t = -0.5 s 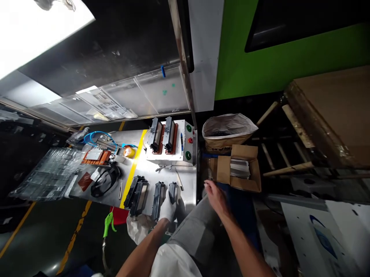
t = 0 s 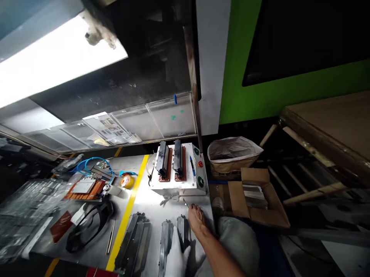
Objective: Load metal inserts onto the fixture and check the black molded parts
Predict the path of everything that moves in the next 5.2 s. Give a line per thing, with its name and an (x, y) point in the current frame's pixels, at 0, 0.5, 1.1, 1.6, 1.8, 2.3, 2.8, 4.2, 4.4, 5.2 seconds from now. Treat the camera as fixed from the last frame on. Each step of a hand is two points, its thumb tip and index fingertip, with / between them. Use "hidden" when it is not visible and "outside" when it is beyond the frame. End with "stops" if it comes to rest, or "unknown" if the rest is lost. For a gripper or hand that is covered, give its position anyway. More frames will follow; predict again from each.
slim trimming knife: (187, 205) (194, 210) hidden hidden hidden hidden hidden hidden hidden hidden
right hand: (194, 215)/(190, 210) (195, 213)/(192, 213) (187, 166)/(180, 162) (186, 166)/(179, 164) (185, 165)/(179, 164) (184, 164)/(178, 164) (187, 155)/(180, 153) (167, 152)/(162, 152) (166, 152)/(161, 153) (166, 149)/(162, 150)

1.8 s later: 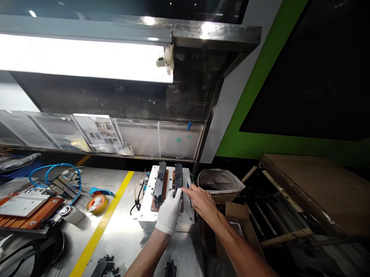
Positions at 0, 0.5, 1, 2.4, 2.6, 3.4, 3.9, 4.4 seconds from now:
left hand: (175, 200)/(179, 188) (174, 200)/(178, 187) (184, 189)/(180, 176) (162, 181)/(162, 173) (162, 182)/(161, 174) (162, 179)/(162, 170) unknown
right hand: (190, 193)/(181, 191) (190, 192)/(181, 190) (192, 182)/(183, 178) (169, 174)/(162, 173) (169, 174)/(162, 174) (169, 170)/(162, 170) (168, 189)/(160, 189) (169, 190)/(160, 189)

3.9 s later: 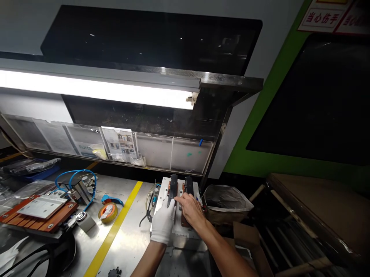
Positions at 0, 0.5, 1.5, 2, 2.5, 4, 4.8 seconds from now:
blue marker pen: (201, 211) (201, 211) (201, 211) (201, 211) (210, 219) outside hidden
right hand: (183, 201)/(174, 200) (183, 202)/(174, 201) outside (209, 221)/(209, 216) (210, 223)/(209, 213) outside outside

